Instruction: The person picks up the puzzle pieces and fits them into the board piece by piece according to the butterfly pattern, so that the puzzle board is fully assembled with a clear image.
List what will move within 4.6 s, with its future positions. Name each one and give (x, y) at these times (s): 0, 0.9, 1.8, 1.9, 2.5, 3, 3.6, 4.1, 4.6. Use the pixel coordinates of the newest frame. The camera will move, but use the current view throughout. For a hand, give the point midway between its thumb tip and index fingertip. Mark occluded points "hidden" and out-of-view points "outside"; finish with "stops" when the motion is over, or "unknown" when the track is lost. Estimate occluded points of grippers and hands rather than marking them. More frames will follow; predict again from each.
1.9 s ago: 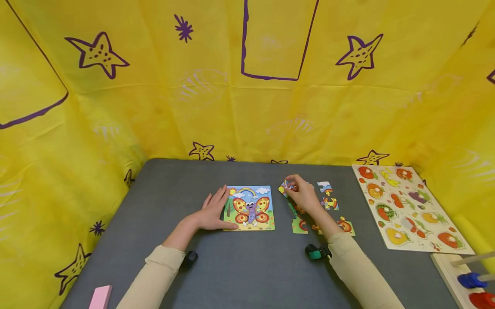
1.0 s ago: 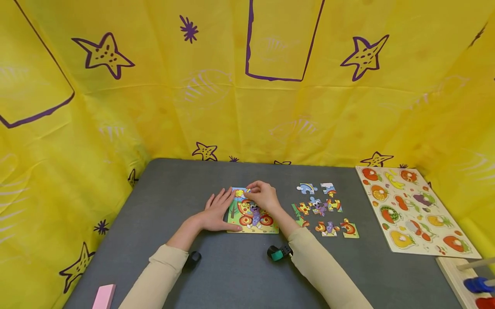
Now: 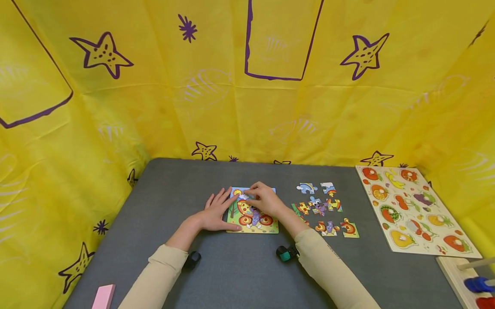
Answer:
rainbow puzzle piece: (306, 187) (306, 187) (306, 187) (306, 187) (306, 188) (307, 188) (305, 187) (284, 188) (257, 193)
right hand: (242, 198) (241, 197) (257, 192) (263, 191) (301, 189) (307, 188) (306, 186) (287, 185) (263, 191)

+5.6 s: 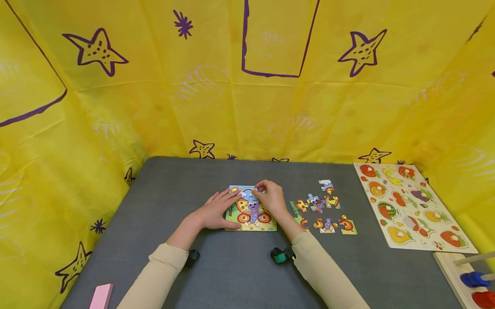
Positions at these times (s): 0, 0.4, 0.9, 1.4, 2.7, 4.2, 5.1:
cloud corner puzzle piece: (326, 185) (326, 185) (326, 185) (326, 185) (327, 185) (285, 187) (265, 191)
left hand: (238, 211) (239, 211) (241, 207) (250, 207) unknown
right hand: (251, 191) (251, 191) (253, 197) (254, 196) (326, 183) (286, 184) (266, 190)

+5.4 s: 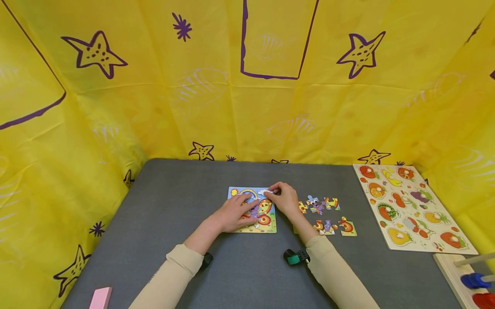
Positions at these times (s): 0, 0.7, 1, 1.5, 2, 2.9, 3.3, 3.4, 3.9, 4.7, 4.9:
tree and wing puzzle piece: (302, 207) (302, 207) (302, 207) (302, 207) (298, 207) (300, 207) (287, 203) (277, 205) (246, 209) (237, 207) (237, 207)
left hand: (256, 212) (256, 212) (256, 211) (255, 210) (235, 214) unknown
right hand: (265, 193) (262, 196) (262, 197) (266, 197) (293, 201) (300, 207) (289, 202) (280, 202) (250, 206) (237, 206) (238, 205)

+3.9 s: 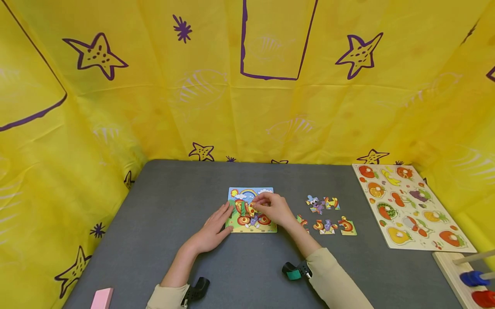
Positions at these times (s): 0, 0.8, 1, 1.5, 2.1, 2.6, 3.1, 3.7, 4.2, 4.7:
tree and wing puzzle piece: (247, 209) (237, 207) stops
butterfly face puzzle piece: (316, 204) (316, 204) (316, 204) (316, 204) (316, 204) (316, 204) (315, 202) (315, 202) (306, 202) (274, 204)
right hand: (250, 206) (238, 206) (238, 205) (238, 204) (239, 209) (257, 204) (306, 200) (312, 202) (305, 196) (276, 200)

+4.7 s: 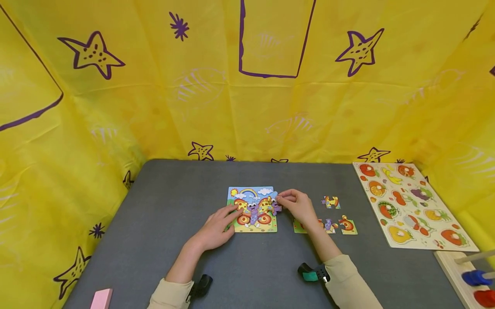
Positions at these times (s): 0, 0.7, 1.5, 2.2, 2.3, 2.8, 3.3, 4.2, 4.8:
butterfly face puzzle piece: (274, 203) (252, 207) stops
spotted wing puzzle piece: (332, 203) (332, 203) (332, 203) (332, 203) (332, 203) (332, 203) (332, 202) (327, 202) (287, 203)
left hand: (235, 219) (237, 219) (237, 220) (241, 218) (242, 218) (244, 218) stops
right hand: (275, 199) (252, 202) (251, 203) (248, 202) (249, 202) (274, 197) (324, 200) (331, 199) (289, 198)

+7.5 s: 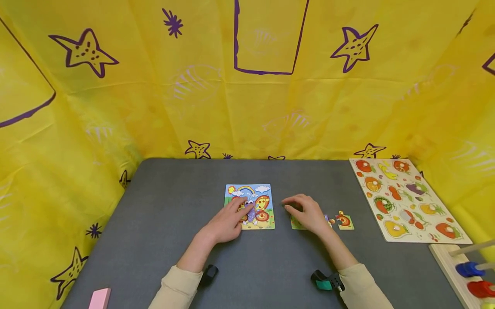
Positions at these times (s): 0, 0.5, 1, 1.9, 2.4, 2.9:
green grass corner puzzle piece: (296, 224) (297, 221) (297, 221) (276, 216) (245, 215) (234, 217)
left hand: (244, 214) (234, 224) (229, 233) (233, 237) unknown
right hand: (282, 207) (297, 220) (298, 224) (276, 213) (243, 212) (234, 213)

